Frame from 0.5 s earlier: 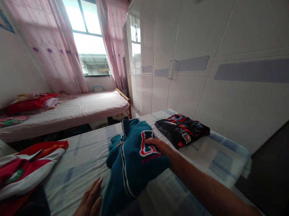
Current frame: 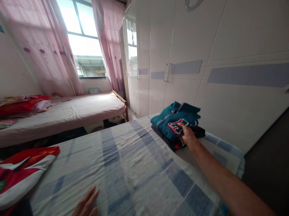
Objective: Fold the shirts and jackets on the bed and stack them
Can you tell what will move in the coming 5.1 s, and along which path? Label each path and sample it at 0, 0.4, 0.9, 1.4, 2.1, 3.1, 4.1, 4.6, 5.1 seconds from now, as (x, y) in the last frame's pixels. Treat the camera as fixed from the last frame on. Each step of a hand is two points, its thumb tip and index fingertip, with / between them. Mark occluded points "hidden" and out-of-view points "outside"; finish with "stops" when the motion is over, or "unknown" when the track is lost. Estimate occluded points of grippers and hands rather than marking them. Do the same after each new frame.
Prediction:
teal jacket with letter A: (176, 120) (178, 127) (158, 128) stops
red track jacket with navy sleeves: (20, 177) (20, 177) (20, 177) (20, 177) outside outside (111, 209) (92, 193) (120, 209)
right hand: (178, 122)/(179, 120) (180, 133)/(180, 131) (136, 162)/(137, 159) (133, 168)/(132, 164) (132, 168)/(131, 165) (105, 194)/(107, 192) (152, 146)/(154, 140) (174, 113)/(173, 109) (167, 142)/(165, 141)

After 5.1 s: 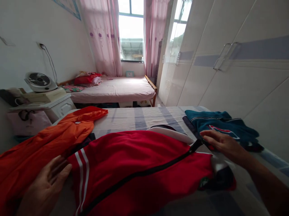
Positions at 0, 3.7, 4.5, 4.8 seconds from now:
red track jacket with navy sleeves: (142, 168) (130, 149) (138, 135) (140, 139)
left hand: (71, 163)/(67, 154) (106, 126)/(107, 124) (100, 169)/(110, 147) (81, 166)/(94, 155)
right hand: (203, 137)/(199, 135) (166, 122)/(167, 119) (185, 116)/(181, 114) (176, 162)/(167, 160)

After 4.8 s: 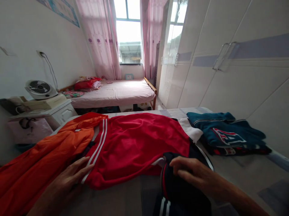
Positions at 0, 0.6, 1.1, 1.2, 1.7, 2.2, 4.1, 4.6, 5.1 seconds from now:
red track jacket with navy sleeves: (142, 147) (138, 151) (144, 167) (145, 165) (144, 165) (143, 165) (142, 166) (137, 151) (133, 144)
left hand: (81, 179)/(94, 166) (64, 182)/(66, 183) outside/(75, 210) (73, 186)/(81, 178) (101, 140)/(96, 139) (103, 143)/(97, 142) (65, 215)/(79, 205) unknown
right hand: (181, 172)/(171, 169) (214, 168)/(209, 166) (230, 189)/(224, 189) (224, 173)/(215, 169) (179, 177)/(172, 177) (178, 178)/(172, 176) outside (194, 132)/(190, 138) (188, 138)/(187, 136)

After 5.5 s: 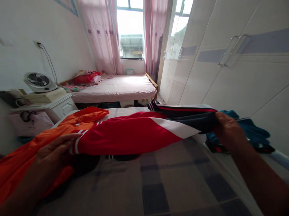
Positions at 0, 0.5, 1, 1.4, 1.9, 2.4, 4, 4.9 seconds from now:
red track jacket with navy sleeves: (138, 133) (142, 149) (141, 150) (139, 151) (142, 151) (141, 148) (146, 148) (144, 148)
left hand: (75, 142)/(79, 136) (82, 164)/(86, 156) (88, 158)/(86, 152) (86, 159)/(88, 148) (113, 155)/(115, 146) (157, 112)/(156, 113) (94, 168)/(94, 157) (109, 125)/(111, 122)
right hand: (215, 114)/(206, 119) (211, 155)/(207, 153) (195, 143)/(196, 143) (191, 137)/(189, 131) (185, 150)/(182, 151) (185, 150)/(182, 152) (199, 163)/(201, 176) (172, 115)/(170, 115)

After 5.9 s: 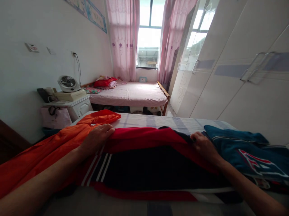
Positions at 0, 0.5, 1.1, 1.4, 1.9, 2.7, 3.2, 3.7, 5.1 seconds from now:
red track jacket with navy sleeves: (151, 161) (150, 166) (147, 163) (148, 163) (150, 166) (152, 165) (152, 164) (153, 162) (154, 168)
left hand: (111, 133)/(114, 133) (112, 144)/(122, 142) (129, 155)/(125, 142) (129, 156)/(124, 143) (124, 156)/(124, 142) (120, 153)/(126, 145) (136, 142)/(136, 138) (166, 124)/(165, 125) (134, 127)/(134, 124)
right hand: (195, 141)/(191, 139) (170, 133)/(168, 136) (166, 127)/(164, 131) (182, 107)/(179, 108) (194, 143)/(184, 138) (194, 140)/(190, 135) (204, 147)/(197, 144) (202, 146)/(197, 144) (201, 143)/(197, 137)

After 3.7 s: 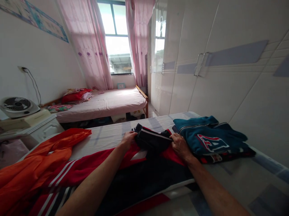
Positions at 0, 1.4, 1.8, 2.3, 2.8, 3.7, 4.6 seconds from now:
red track jacket with navy sleeves: (129, 174) (125, 182) (126, 178) (128, 179) (125, 176) (122, 182) (116, 182)
left hand: (137, 129)/(137, 130) (95, 143)/(97, 140) (67, 180)/(68, 176) (70, 176)/(75, 168) (146, 215)/(146, 180) (99, 180)/(99, 164) (147, 163)/(148, 154)
right hand: (173, 141)/(169, 139) (170, 139)/(166, 133) (164, 143)/(160, 139) (156, 170)/(155, 171) (159, 139)/(156, 135) (192, 162)/(191, 156) (162, 155)/(164, 150)

